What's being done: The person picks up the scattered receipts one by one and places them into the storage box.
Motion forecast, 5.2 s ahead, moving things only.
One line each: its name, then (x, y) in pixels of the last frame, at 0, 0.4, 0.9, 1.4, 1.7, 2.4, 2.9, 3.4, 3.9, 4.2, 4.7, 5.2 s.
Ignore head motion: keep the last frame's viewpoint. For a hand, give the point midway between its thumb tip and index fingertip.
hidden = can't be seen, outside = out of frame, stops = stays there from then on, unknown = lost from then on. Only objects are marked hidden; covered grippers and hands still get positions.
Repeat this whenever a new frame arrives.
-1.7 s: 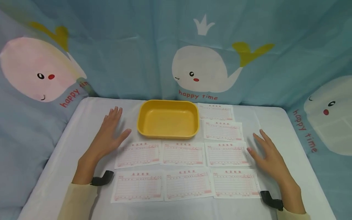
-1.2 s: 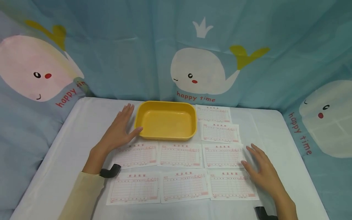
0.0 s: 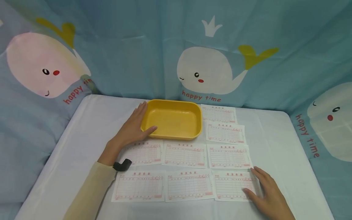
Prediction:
white receipt with red print: (235, 186) (236, 185) (237, 186) (237, 188) (239, 190) stops
right hand: (245, 180) (246, 184) (250, 186) (253, 191) (254, 190) (256, 191) (256, 192) (256, 193) stops

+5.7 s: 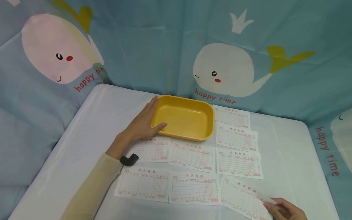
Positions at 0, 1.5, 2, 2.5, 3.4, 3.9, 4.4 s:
white receipt with red print: (246, 200) (246, 200) (248, 200) (254, 183) (224, 132) (200, 118) (188, 118)
right hand: (263, 205) (264, 207) (266, 205) (274, 189) (243, 139) (217, 120) (201, 115)

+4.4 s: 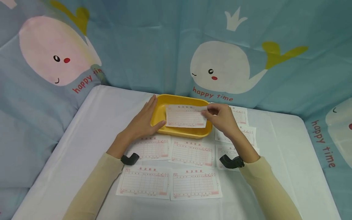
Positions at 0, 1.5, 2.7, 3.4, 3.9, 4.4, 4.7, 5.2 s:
white receipt with red print: (186, 116) (176, 121) stops
white receipt with red print: (196, 185) (196, 185) (196, 185) (195, 184) (195, 183) (198, 180) (202, 183) (203, 182)
right hand: (199, 112) (191, 122) (204, 174) (205, 179) (205, 183) (213, 183) (216, 182) (217, 178)

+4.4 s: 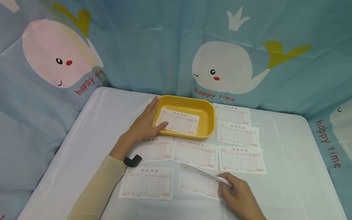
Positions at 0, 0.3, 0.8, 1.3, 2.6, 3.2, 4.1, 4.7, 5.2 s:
white receipt with red print: (201, 182) (205, 184) (206, 183) (213, 161) (189, 118) (188, 121) (185, 125) stops
right hand: (216, 184) (219, 183) (220, 179) (231, 160) (203, 111) (196, 110) (205, 126) (207, 148) (204, 150)

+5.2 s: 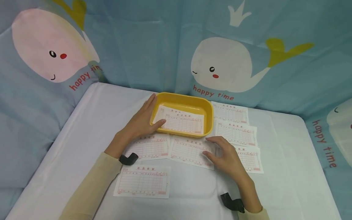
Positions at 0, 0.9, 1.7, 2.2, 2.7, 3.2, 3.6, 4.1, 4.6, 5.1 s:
white receipt with red print: (191, 152) (192, 152) (190, 154) (192, 157) (196, 155) (201, 132) (194, 121) (184, 114) (179, 112) (176, 119)
right hand: (202, 148) (202, 152) (204, 154) (207, 160) (214, 153) (222, 134) (212, 120) (198, 111) (189, 104) (186, 99)

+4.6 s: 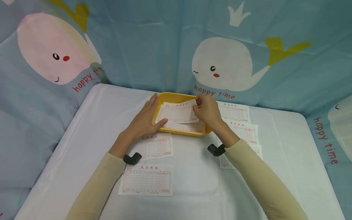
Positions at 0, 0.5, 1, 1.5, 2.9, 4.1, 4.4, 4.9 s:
white receipt with red print: (180, 112) (178, 119) stops
white receipt with red print: (226, 162) (226, 162) (226, 162) (226, 162) (238, 156) stops
right hand: (191, 104) (187, 98) (204, 105) (222, 120) (249, 147) (252, 153) (251, 153) (252, 157)

